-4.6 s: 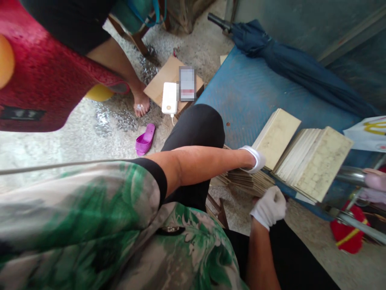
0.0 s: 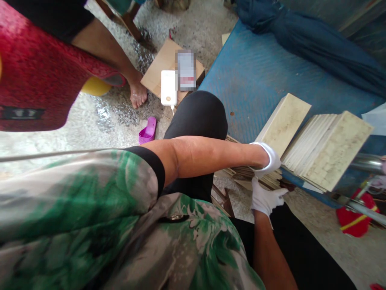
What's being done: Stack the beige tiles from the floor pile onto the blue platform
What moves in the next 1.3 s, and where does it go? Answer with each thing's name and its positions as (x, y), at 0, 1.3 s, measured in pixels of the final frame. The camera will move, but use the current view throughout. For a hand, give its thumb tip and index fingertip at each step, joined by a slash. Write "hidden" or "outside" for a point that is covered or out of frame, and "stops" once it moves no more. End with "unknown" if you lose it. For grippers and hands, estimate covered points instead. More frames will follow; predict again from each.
left hand: (262, 174)/(262, 171) (257, 158)/(255, 153)

